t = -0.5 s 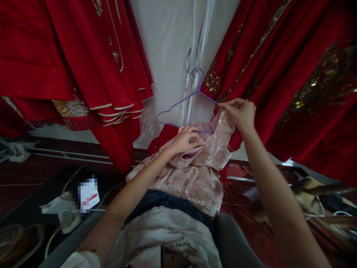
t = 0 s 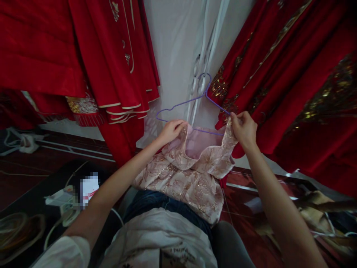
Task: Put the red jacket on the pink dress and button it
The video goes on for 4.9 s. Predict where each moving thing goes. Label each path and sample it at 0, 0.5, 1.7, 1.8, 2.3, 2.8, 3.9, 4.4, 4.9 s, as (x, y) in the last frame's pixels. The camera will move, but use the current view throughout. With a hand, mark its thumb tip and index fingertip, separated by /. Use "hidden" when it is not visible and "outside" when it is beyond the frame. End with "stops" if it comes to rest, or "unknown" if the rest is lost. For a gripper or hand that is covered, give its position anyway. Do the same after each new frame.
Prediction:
short red jacket: (157, 146) (157, 146) (157, 146) (157, 146) (160, 145) hidden (169, 137) (179, 129) (188, 121)
left hand: (186, 124)/(185, 129) (153, 121)/(154, 123) (173, 105)/(169, 111) unknown
right hand: (232, 114)/(235, 119) (235, 113)/(237, 118) (233, 114)/(236, 119) (233, 113)/(236, 119) (229, 113)/(232, 120) (228, 114)/(232, 121) (225, 117)/(229, 125) unknown

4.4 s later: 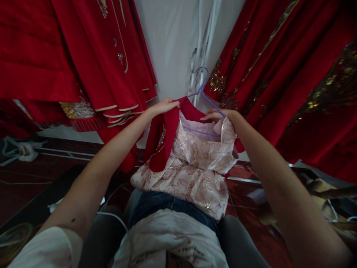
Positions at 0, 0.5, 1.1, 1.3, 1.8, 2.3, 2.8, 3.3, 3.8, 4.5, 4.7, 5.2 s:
pink brocade dress: (195, 169) (191, 169) (193, 189) stops
short red jacket: (179, 128) (188, 119) (200, 119) (200, 118) (196, 126) (198, 132) (197, 133) (196, 134) (197, 134) (198, 133) (198, 128) (198, 137)
purple clothes hanger: (202, 100) (202, 99) (203, 94) (204, 88) stops

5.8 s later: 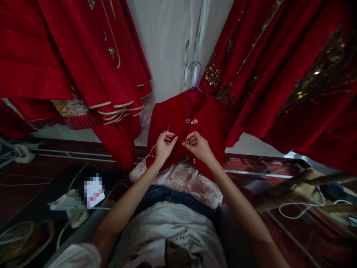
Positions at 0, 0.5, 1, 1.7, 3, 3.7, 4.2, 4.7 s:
left hand: (177, 138)/(173, 136) (171, 132)/(168, 130) (172, 132)/(171, 130) (172, 142)/(169, 142) (174, 154)/(175, 151) (173, 153)/(173, 149) (173, 151)/(173, 149) (162, 145)/(161, 141)
right hand: (183, 143)/(187, 140) (190, 135)/(187, 129) (174, 130)/(172, 126) (184, 145)/(179, 141) (186, 156)/(186, 151) (177, 149)/(177, 145) (177, 148)/(176, 146) (192, 133)/(192, 132)

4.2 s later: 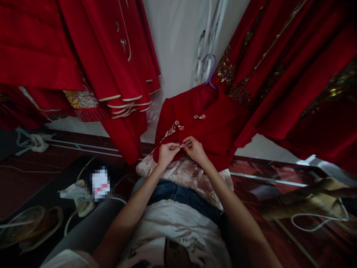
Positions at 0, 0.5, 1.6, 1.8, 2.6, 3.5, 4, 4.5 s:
pink brocade dress: (187, 176) (187, 176) (187, 176) (187, 176) (187, 176) (187, 176) (194, 157) (195, 157)
short red jacket: (196, 128) (196, 131) (200, 131) (199, 131) (200, 132) (200, 133) (208, 104) (207, 104)
left hand: (180, 149)/(180, 146) (170, 142)/(168, 137) (180, 130)/(179, 127) (180, 128)/(181, 125) (202, 120)/(203, 116) (197, 118)/(194, 118) unknown
right hand: (184, 146)/(183, 143) (203, 130)/(203, 129) (210, 131)/(208, 129) (208, 133)/(206, 131) (210, 134)/(208, 132) (198, 104)/(210, 100) (241, 103)/(243, 99) (246, 97)/(246, 103)

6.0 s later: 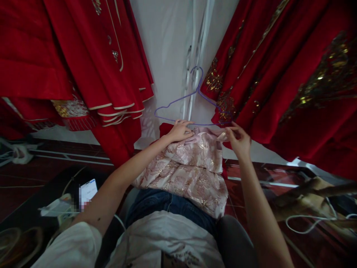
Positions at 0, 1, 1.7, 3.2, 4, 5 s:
pink brocade dress: (189, 171) (191, 170) (182, 164) (183, 165) stops
short red jacket: (165, 130) (165, 130) (165, 130) (165, 130) (145, 134) (160, 119)
left hand: (192, 133)/(191, 136) (197, 135)/(196, 139) (146, 119)/(148, 123) (167, 98)/(165, 107) (156, 102)/(155, 109) (174, 88)/(171, 92)
right hand: (229, 129)/(228, 129) (224, 100)/(223, 99) (224, 104)/(226, 106) (224, 105)/(225, 106) (222, 105)/(225, 107) (219, 104)/(225, 105)

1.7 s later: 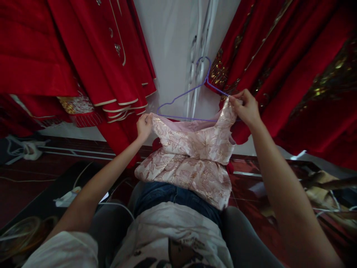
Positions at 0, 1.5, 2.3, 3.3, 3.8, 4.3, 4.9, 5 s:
short red jacket: (157, 144) (157, 144) (151, 129) (166, 114) (173, 118) (177, 110) (194, 108) (196, 107)
left hand: (151, 114)/(153, 118) (172, 92)/(170, 102) (160, 97)/(160, 104) (179, 82)/(176, 85) (191, 86)/(185, 93) (183, 97)/(181, 103) (187, 100)/(186, 103) (187, 101)/(186, 103)
right hand: (230, 98)/(233, 99) (230, 98)/(232, 100) (229, 98)/(231, 100) (226, 97)/(232, 98) (216, 94)/(219, 98) unknown

